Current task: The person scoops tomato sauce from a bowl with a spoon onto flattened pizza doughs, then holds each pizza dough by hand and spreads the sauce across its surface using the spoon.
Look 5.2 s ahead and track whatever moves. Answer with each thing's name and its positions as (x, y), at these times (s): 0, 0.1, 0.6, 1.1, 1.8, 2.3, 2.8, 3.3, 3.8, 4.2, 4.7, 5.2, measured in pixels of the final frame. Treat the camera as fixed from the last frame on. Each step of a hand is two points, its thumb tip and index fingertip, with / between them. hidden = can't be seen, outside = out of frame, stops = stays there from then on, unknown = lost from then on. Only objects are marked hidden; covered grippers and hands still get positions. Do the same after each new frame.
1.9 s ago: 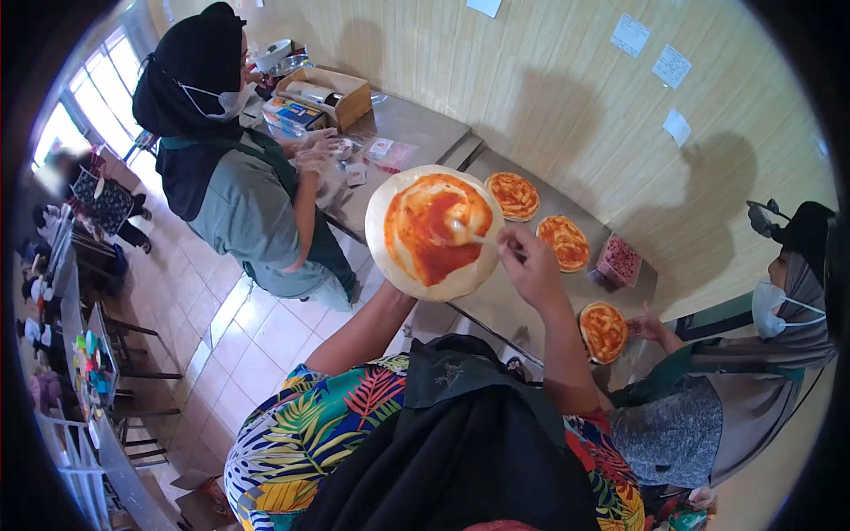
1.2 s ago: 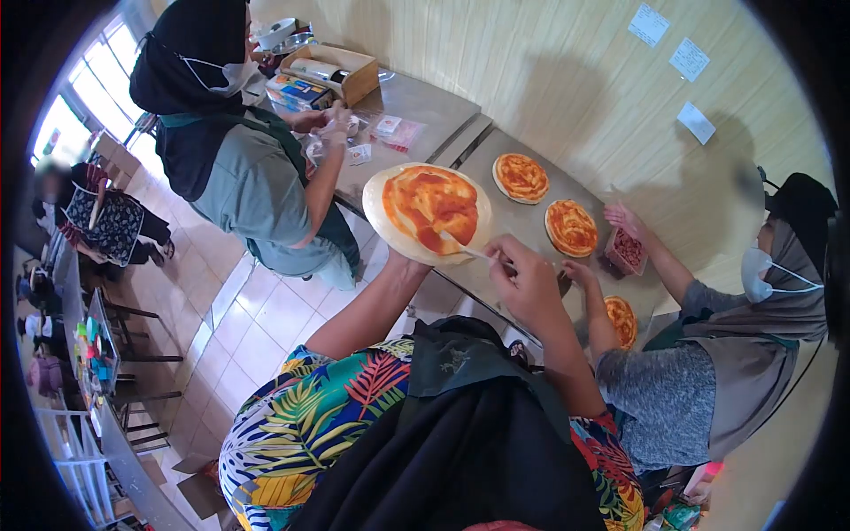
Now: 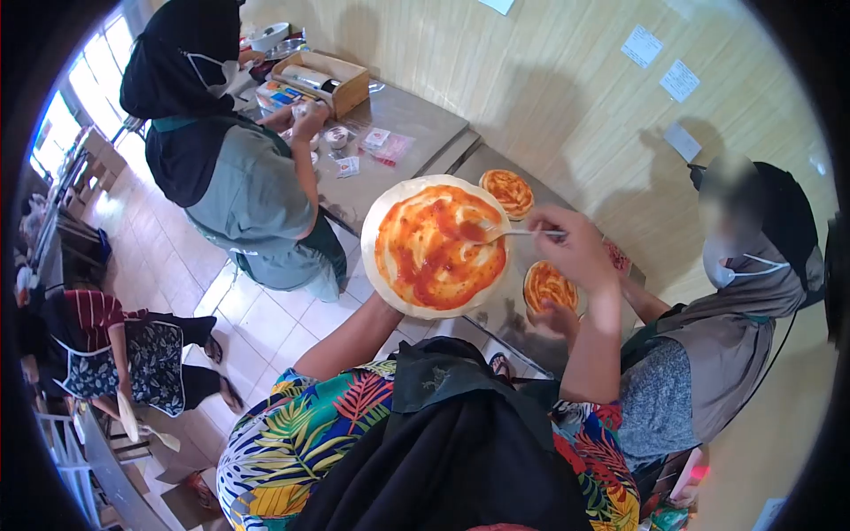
metal spoon: (507, 232) (512, 207) (452, 216) (437, 263) (447, 217) (442, 228) (442, 197) (477, 192) (506, 221) (458, 242) (448, 249) (478, 216)
left hand: (413, 215)/(455, 203) (411, 218)/(452, 205) (407, 223)/(445, 211) (405, 226)/(440, 215) (407, 222)/(443, 209) (409, 227)/(441, 214) (412, 233)/(441, 219) unknown
right hand: (532, 228)/(528, 220) (535, 218)/(533, 210) (485, 229)/(486, 221) (466, 254)/(463, 248) (477, 229)/(468, 213) (478, 235)/(473, 221) (471, 216)/(471, 206) (495, 211)/(496, 203) (516, 232)/(517, 223) (492, 262)/(497, 242) (479, 256)/(476, 246) (495, 233)/(494, 226)

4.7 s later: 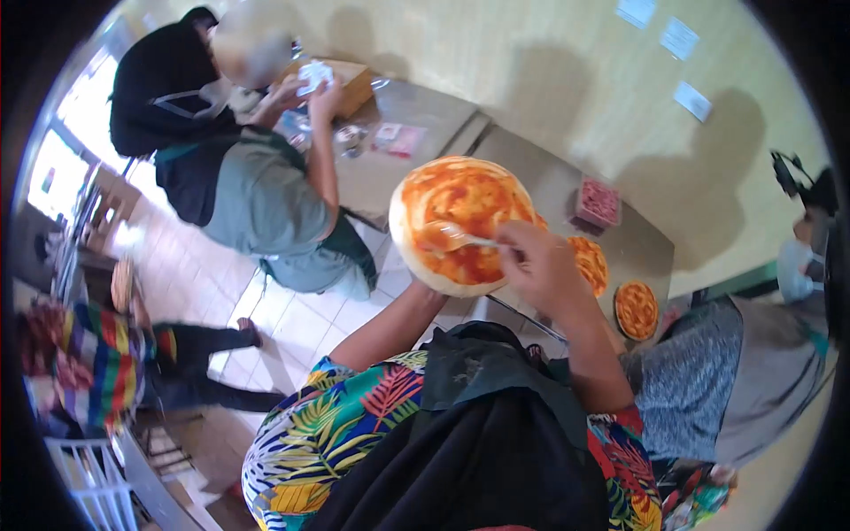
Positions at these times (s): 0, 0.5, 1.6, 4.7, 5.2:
metal spoon: (473, 240) (502, 202) (506, 232) (470, 223) (460, 206)
right hand: (507, 245)/(503, 234) (522, 218)/(520, 211) (531, 245)/(528, 236) (509, 225)/(506, 216) (486, 218)/(484, 208)

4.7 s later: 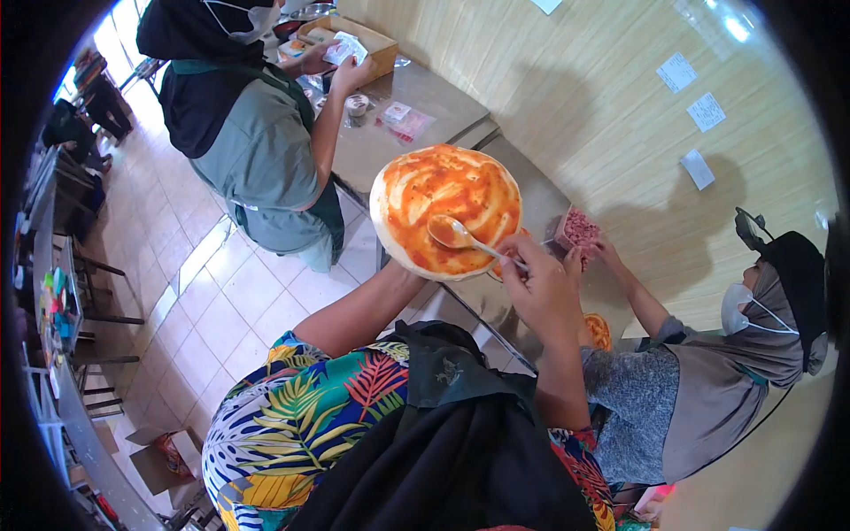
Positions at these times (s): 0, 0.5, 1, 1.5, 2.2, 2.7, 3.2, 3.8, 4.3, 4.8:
large pizza dough with tomato sauce: hidden (444, 213) (438, 213) (438, 212) (453, 222) (468, 221) (471, 214) (485, 224) stops
metal spoon: (475, 243) (470, 224) (471, 238) (464, 211) (459, 196) (485, 197) (512, 243) (501, 202) (520, 183) (504, 196)
right hand: (512, 256)/(511, 246) (491, 242)/(491, 232) (494, 244)/(492, 234) (487, 219)/(484, 213) (485, 211)/(483, 203) (508, 206)/(506, 200) (542, 239)/(540, 232) (529, 216)/(527, 208) (544, 205)/(542, 196) (533, 212)/(532, 204)

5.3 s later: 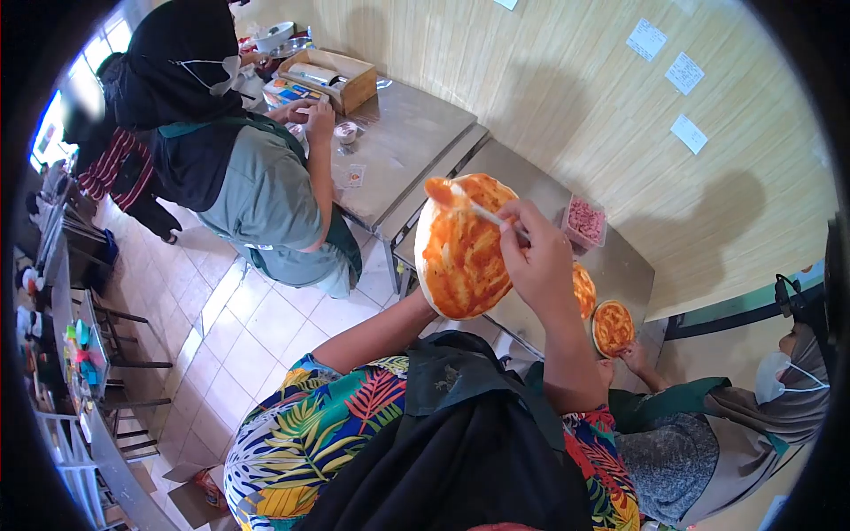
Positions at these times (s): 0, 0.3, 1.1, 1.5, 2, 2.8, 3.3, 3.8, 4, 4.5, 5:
large pizza dough with tomato sauce: (467, 246) (458, 238) (446, 233) (441, 230) (436, 225) (445, 229) (458, 240) (434, 224) (439, 227) (450, 234) (472, 216)
metal spoon: (475, 208) (502, 209) (509, 228) (509, 238) (498, 245) (551, 228) (528, 183) (475, 270) (511, 272) (541, 226) (565, 232)
left hand: (450, 232)/(485, 221) (442, 226)/(474, 213) (435, 222)/(470, 212) unknown
right hand: (511, 223)/(509, 216) (520, 221)/(522, 215) (515, 241)/(515, 234) (520, 257)/(520, 252) (514, 268)/(515, 264) (563, 235)/(562, 228) (559, 195)/(560, 188) (509, 284)/(510, 277) (534, 285)/(535, 279) (562, 239)/(561, 234) (577, 247)/(576, 235)

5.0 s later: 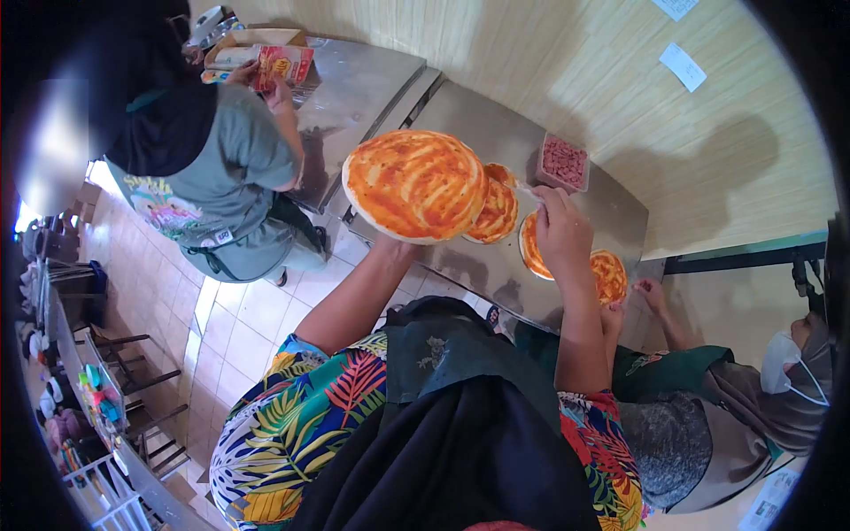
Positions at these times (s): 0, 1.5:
large pizza dough with tomato sauce: (413, 186) (398, 198)
metal spoon: (526, 190) (421, 183)
left hand: (402, 163)/(435, 151) (376, 184)/(405, 167)
right hand: (542, 206)/(540, 193) (438, 203)/(428, 186)

